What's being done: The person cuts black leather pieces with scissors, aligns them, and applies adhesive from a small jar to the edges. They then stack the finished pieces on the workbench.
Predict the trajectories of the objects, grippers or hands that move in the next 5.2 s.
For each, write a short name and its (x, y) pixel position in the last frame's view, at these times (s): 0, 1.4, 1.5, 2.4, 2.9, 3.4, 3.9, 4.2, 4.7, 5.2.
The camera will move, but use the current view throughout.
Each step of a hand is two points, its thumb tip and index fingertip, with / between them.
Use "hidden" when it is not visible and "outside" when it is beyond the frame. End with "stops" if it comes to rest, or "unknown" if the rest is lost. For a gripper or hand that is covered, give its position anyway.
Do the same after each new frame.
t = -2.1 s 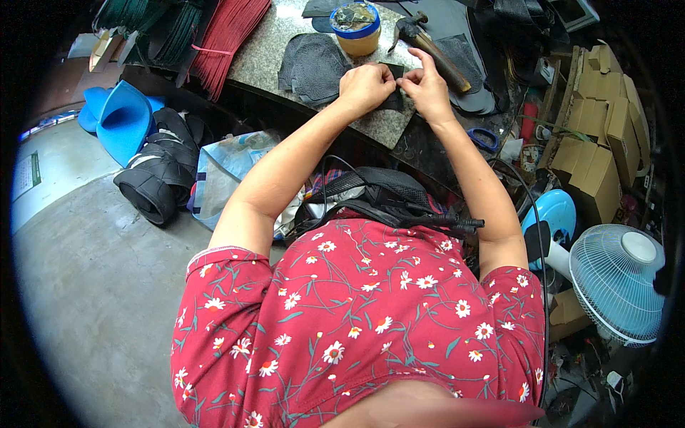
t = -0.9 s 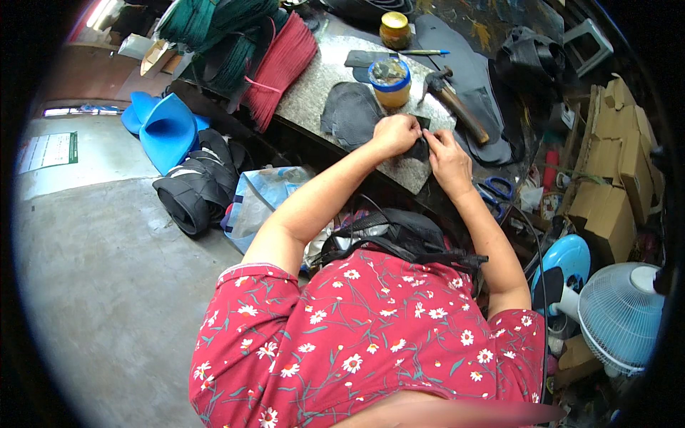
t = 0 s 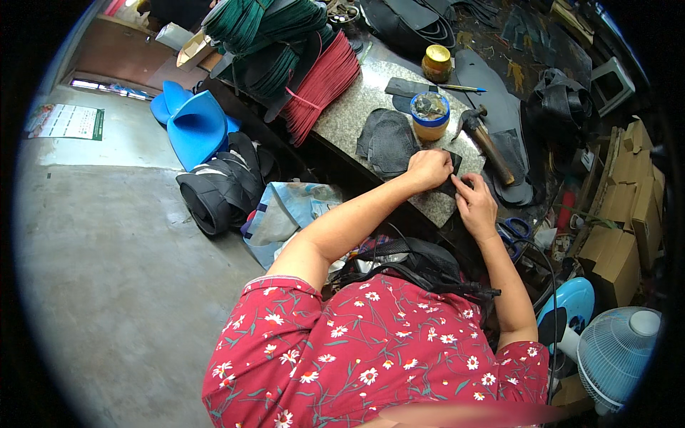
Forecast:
glue jar with blue rim: (430, 116) (430, 116) (430, 116) (433, 116) (464, 165) (395, 57) (373, 52) stops
rounded leather piece with dark band: (402, 103) (402, 103) (402, 103) (402, 103) (402, 103) (402, 103) (402, 103) (402, 103) (421, 100) (431, 105)
black leather strip: (407, 88) (407, 88) (407, 88) (407, 88) (407, 88) (407, 88) (419, 89) (410, 67) (466, 89) (466, 89)
left hand: (451, 168)/(445, 166) (445, 185)/(452, 167) (446, 190)/(452, 175) (448, 129)/(447, 99) (480, 163)/(489, 139) (413, 74)/(388, 39) (409, 89)/(412, 73) (409, 74)/(404, 70) (452, 114)/(444, 96) (426, 113)/(414, 91)
right hand: (461, 196)/(455, 178) (460, 202)/(458, 188) (462, 203)/(457, 191) (449, 166)/(467, 133) (478, 184)/(462, 159) (470, 187)/(478, 158) (489, 201)/(491, 187) unknown

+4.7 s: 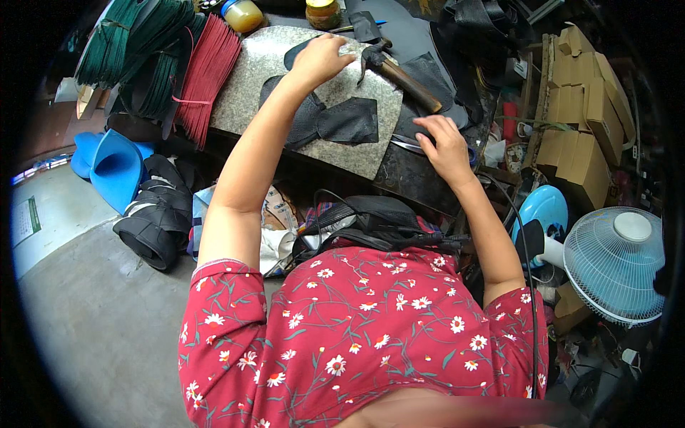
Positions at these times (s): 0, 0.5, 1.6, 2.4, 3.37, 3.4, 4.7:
claw hammer with wooden handle: (399, 77) (393, 70) (382, 75) (396, 84) (393, 81) (393, 79) (399, 82)
stack of black leather pieces: (294, 111) (294, 111) (294, 111) (294, 111) (304, 103) (301, 101) (307, 88)
rounded leather piece with dark band: (305, 53) (322, 55) (333, 76) (283, 68) hidden hidden hidden
left hand: (353, 56)/(340, 40) (325, 64)/(306, 47) (327, 65)/(325, 49) (295, 52)/(303, 39) (296, 105)/(281, 86) (292, 102)/(275, 83) (298, 98)/(299, 88)
right hand: (420, 135)/(419, 120) (402, 84)/(407, 63) (389, 82)/(389, 65) (402, 89)/(403, 74) (400, 92)/(402, 73) (399, 89)/(400, 71) (334, 91)/(331, 79)

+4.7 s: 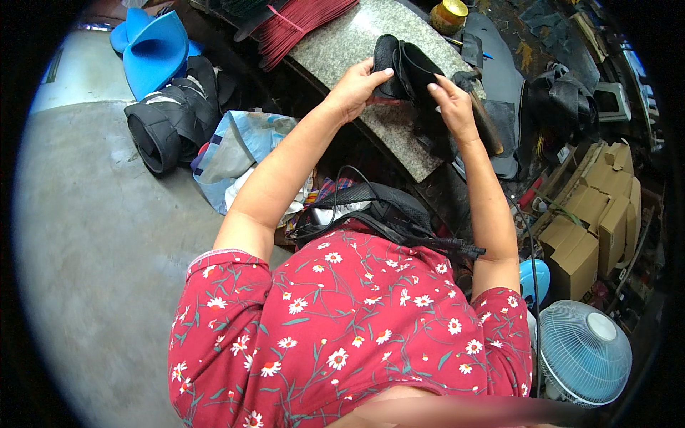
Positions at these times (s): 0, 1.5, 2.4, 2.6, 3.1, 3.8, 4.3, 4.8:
stack of black leather pieces: (404, 72) (400, 71) (393, 69) (394, 68) (388, 67) (384, 66) (391, 65) (402, 63)
left hand: (392, 75)/(396, 68) (389, 76)/(391, 62) (376, 74)/(379, 61) (375, 74)/(379, 63) (371, 72)/(375, 62) (372, 72)/(376, 63) (386, 74)/(385, 61) (397, 67)/(396, 57)
right hand: (425, 88)/(426, 77) (416, 74)/(426, 53) (426, 55)/(425, 54) (427, 59)/(427, 51) (412, 95)/(414, 63) (414, 80)/(400, 63) (422, 76)/(411, 63) (429, 74)/(422, 63)

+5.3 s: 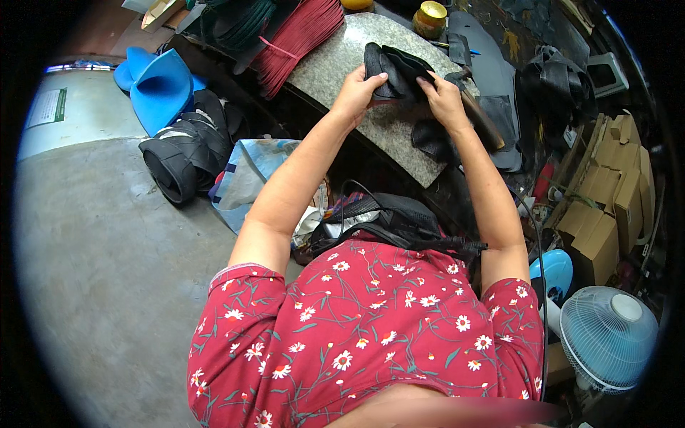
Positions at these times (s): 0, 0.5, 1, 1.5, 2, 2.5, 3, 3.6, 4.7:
claw hammer with wooden handle: (476, 110) (476, 110) (476, 110) (467, 104) (462, 100) (462, 100) (462, 100) (452, 124) (462, 125)
stack of black leather pieces: (396, 73) (393, 80) (383, 69) (351, 67) stops
rounded black leather piece: (431, 139) (431, 139) (431, 139) (431, 139) (433, 132) (415, 118) stops
left hand: (386, 76)/(387, 70) (380, 82)/(384, 78) (377, 73)/(380, 76) (393, 92)/(393, 73) (413, 119)/(415, 105) (405, 124)/(409, 115) (400, 137)/(411, 121) (396, 116)/(404, 98) (397, 118)/(402, 99)
right hand: (415, 81)/(420, 71) (409, 90)/(408, 73) (398, 125)/(389, 107) (471, 120)/(476, 105) (470, 145)/(472, 133) (435, 139)/(426, 124) (438, 126)/(438, 110) (454, 127)/(459, 111) (458, 131)/(466, 116)

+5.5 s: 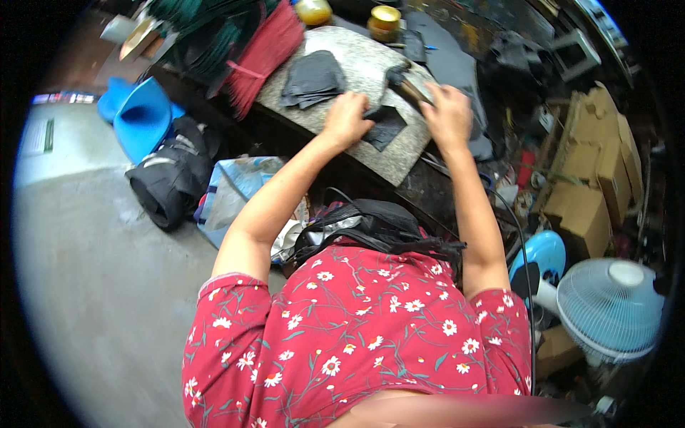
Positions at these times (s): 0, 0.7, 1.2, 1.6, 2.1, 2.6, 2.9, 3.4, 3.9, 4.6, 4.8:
claw hammer with wooden handle: (415, 93) (418, 97) (418, 97) (443, 92) (401, 136) (422, 140) (412, 143) (425, 128) (422, 99) (433, 109) (433, 109)
blue-handled scissors: (441, 168) (441, 168) (441, 168) (441, 168) (441, 168) (441, 168) (441, 168) (441, 168) (450, 177) (458, 185) (455, 197)
rounded black leather piece: (382, 125) (323, 73) stops
rounded black leather piece: (469, 107) (469, 107) (387, 112) (378, 116) (378, 113) (377, 114) (375, 116) (377, 117) (373, 119) (392, 117) (390, 111)
left hand: (368, 122)/(364, 105) (377, 81)/(386, 57) (388, 109)/(391, 96) (368, 114)/(361, 98) (365, 109)/(355, 101) (363, 109)/(357, 105) (363, 111)/(355, 110) (363, 111)/(352, 105) (372, 118)/(363, 109) (391, 126)/(391, 112) (388, 120)/(389, 105)
right hand: (427, 105)/(430, 86) (480, 124)/(493, 102) (424, 101)/(429, 86) (437, 107)/(446, 91) (402, 145)/(403, 124) (425, 150)/(426, 131) (415, 154)/(415, 136) (425, 143)/(429, 124) (428, 110)/(424, 88) (467, 203)/(471, 187) (460, 204)/(465, 197)

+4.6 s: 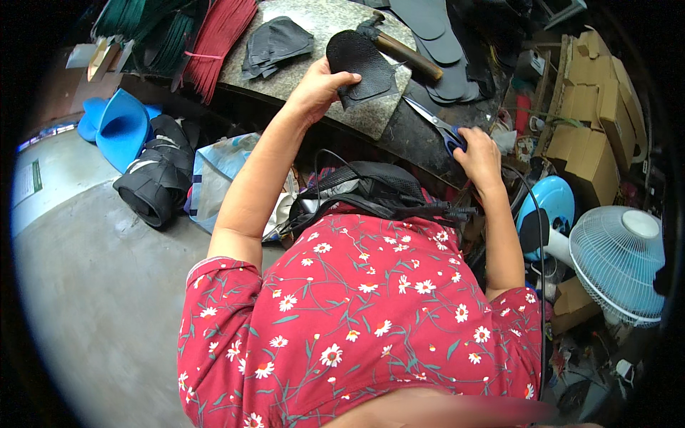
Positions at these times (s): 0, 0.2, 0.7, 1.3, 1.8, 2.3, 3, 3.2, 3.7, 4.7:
blue-handled scissors: (443, 128) (442, 141) (431, 118) (429, 113) (411, 100) (418, 88) (397, 95) (401, 99) (420, 109) (419, 105)
rounded black leather piece: (361, 67) (357, 62) (370, 62) (358, 51) (352, 37) (358, 36) (343, 80) (331, 73) (310, 82) (310, 82)
left hand: (360, 76)/(359, 63) (355, 70)/(355, 56) (368, 73)/(370, 56) (352, 50)/(353, 44) (357, 41)/(359, 36) (366, 50)/(373, 45) (356, 65)/(361, 63) (344, 60)/(347, 56) (322, 69)/(315, 52) (288, 55)/(284, 42)
right hand: (460, 149)/(462, 132) (453, 151)/(457, 143) (430, 131)/(432, 136) (434, 124)/(433, 134) (419, 115)/(412, 122) (420, 105)/(416, 118) (413, 114)/(417, 121) (415, 118)/(417, 126) (425, 124)/(443, 124) (433, 124)/(448, 116)

